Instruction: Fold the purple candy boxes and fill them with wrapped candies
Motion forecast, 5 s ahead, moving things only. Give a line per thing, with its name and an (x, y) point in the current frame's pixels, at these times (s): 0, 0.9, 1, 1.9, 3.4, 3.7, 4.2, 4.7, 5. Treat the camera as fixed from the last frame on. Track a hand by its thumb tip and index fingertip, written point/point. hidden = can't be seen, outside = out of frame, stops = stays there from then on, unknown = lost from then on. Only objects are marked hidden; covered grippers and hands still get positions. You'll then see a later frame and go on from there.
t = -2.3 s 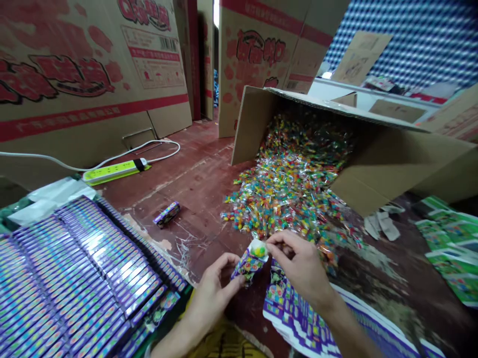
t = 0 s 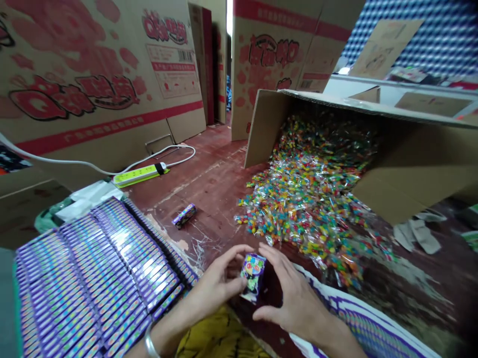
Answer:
purple candy box: (252, 275) (192, 211) (188, 215) stops
purple candy box: hidden (294, 296) (294, 296) (283, 283) (274, 300) (274, 304) (270, 302) (269, 304) (264, 301)
left hand: (247, 281)/(252, 250) (204, 217)/(195, 206) (232, 242)/(223, 221) (297, 305)/(298, 271) (280, 304)/(271, 277) (276, 301)/(272, 277) (272, 293)/(262, 276) (272, 301)/(268, 270) (266, 294)/(266, 277)
right hand: (263, 304)/(263, 251) (317, 282)/(310, 266) (314, 276)/(306, 267) (299, 293)/(291, 273) (282, 277)/(280, 281) (281, 276)/(279, 280) (277, 277)/(279, 283) (274, 273)/(280, 280) (269, 287)/(268, 287)

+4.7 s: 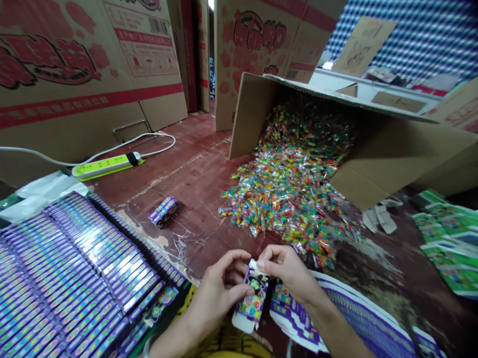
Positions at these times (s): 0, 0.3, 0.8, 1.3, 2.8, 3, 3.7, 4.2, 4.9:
purple candy box: (252, 293) (247, 291) (227, 266) (241, 260) (251, 277) (249, 278) (180, 221) (179, 206) (171, 213)
left hand: (255, 290)/(252, 261) (249, 284)/(250, 268) (222, 259)/(215, 248) (241, 273)/(238, 266) (251, 282)/(248, 252) (250, 281)/(247, 249) (189, 220)/(185, 222) (198, 217)/(187, 202) (284, 318)/(280, 266)
right hand: (257, 263)/(264, 269) (253, 277)/(252, 277) (256, 233)/(256, 232) (277, 236)/(278, 239) (255, 255)/(259, 259) (255, 253)/(259, 261) (254, 268)/(261, 231) (299, 263)/(294, 255) (294, 264)/(296, 267)

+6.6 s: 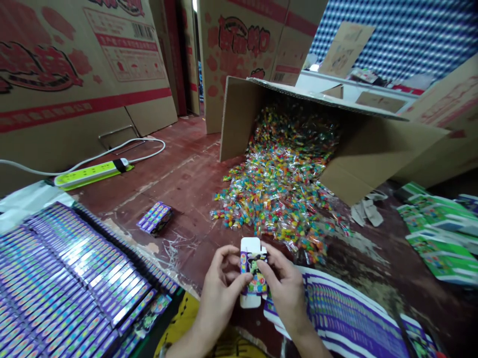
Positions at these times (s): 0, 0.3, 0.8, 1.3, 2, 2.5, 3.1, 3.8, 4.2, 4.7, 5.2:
purple candy box: (253, 272) (255, 280) (245, 284) (245, 286) (238, 279) (240, 255) (249, 266) (246, 278) (244, 277) (232, 273) (190, 227)
left hand: (254, 273)/(244, 255) (252, 279)/(251, 256) (246, 273)/(238, 259) (245, 279)/(243, 255) (230, 262)/(222, 261) (237, 267)/(235, 255) (249, 276)/(237, 238) (247, 276)/(239, 257) (244, 278)/(239, 258) (233, 267)/(233, 251) (160, 214)/(159, 208)
right hand: (260, 263)/(259, 255) (259, 265)/(255, 255) (251, 263)/(255, 265) (248, 255)/(256, 266) (265, 234)/(252, 232) (268, 236)/(267, 236) (260, 256)/(258, 242) (256, 258)/(257, 257) (246, 257)/(251, 259) (231, 292)/(231, 253) (184, 248)/(193, 213)

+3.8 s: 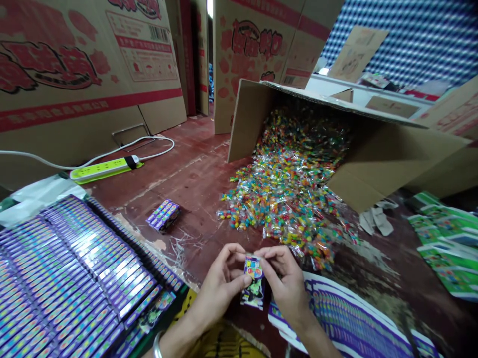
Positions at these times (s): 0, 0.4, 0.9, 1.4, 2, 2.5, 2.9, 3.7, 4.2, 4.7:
purple candy box: (253, 280) (250, 279) (239, 275) (197, 226) (170, 219) stops
purple candy box: hidden hidden hidden hidden hidden (282, 286) (284, 280) (247, 265) (249, 266) (244, 276)
left hand: (255, 279)/(247, 259) (251, 281)/(246, 260) (240, 269)/(240, 253) (170, 211)/(169, 205) (166, 206)/(167, 196) (279, 321)/(274, 265) (282, 312)/(273, 262) (254, 271)/(261, 270) (248, 270)/(242, 242) (243, 273)/(243, 253)
right hand: (264, 262)/(264, 260) (254, 260)/(258, 262) (238, 294)/(239, 255) (191, 246)/(202, 212) (160, 238)/(184, 199) (288, 255)/(283, 256) (292, 257)/(293, 265) (266, 267)/(263, 259) (256, 262)/(259, 243) (254, 260)/(250, 255)

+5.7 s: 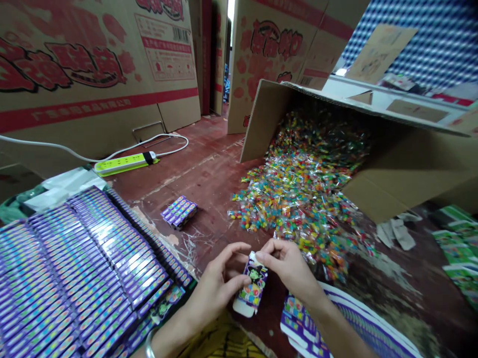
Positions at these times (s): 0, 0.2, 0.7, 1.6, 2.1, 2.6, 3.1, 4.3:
purple candy box: (253, 282) (249, 285) (221, 249) (248, 261) (257, 271) (260, 280) (254, 279) (190, 217)
left hand: (251, 279)/(252, 252) (248, 278)/(251, 259) (222, 258)/(217, 240) (246, 270)/(253, 253) (257, 277)/(255, 253) (261, 280)/(251, 258) (254, 277)/(256, 255) (182, 203)/(178, 193)
right hand: (257, 254)/(263, 263) (260, 258)/(256, 271) (248, 227)/(236, 218) (260, 246)/(250, 242) (268, 263)/(266, 255) (266, 261)/(270, 264) (263, 261)/(263, 265) (200, 235)/(215, 206)

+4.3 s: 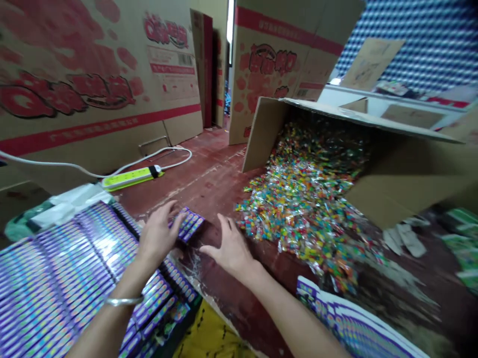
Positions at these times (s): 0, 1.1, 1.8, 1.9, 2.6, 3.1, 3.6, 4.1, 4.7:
purple candy box: hidden (298, 287) (274, 287) (271, 285) (271, 294) (268, 299) (253, 286) (244, 268) (263, 270)
left hand: (189, 215)/(184, 205) (309, 311)/(301, 272) (274, 282)/(276, 280) (271, 281)/(267, 275) (271, 289)/(262, 265) (268, 294)/(262, 268) (251, 279)/(243, 273) (243, 274)/(243, 267) (264, 279)/(261, 270)
right hand: (206, 248)/(220, 217) (312, 280)/(299, 271) (279, 286)/(278, 290) (277, 282)/(276, 292) (282, 273)/(282, 270) (272, 267)/(277, 275) (277, 251)/(272, 249) (273, 221)/(271, 223) (276, 250)/(273, 256)

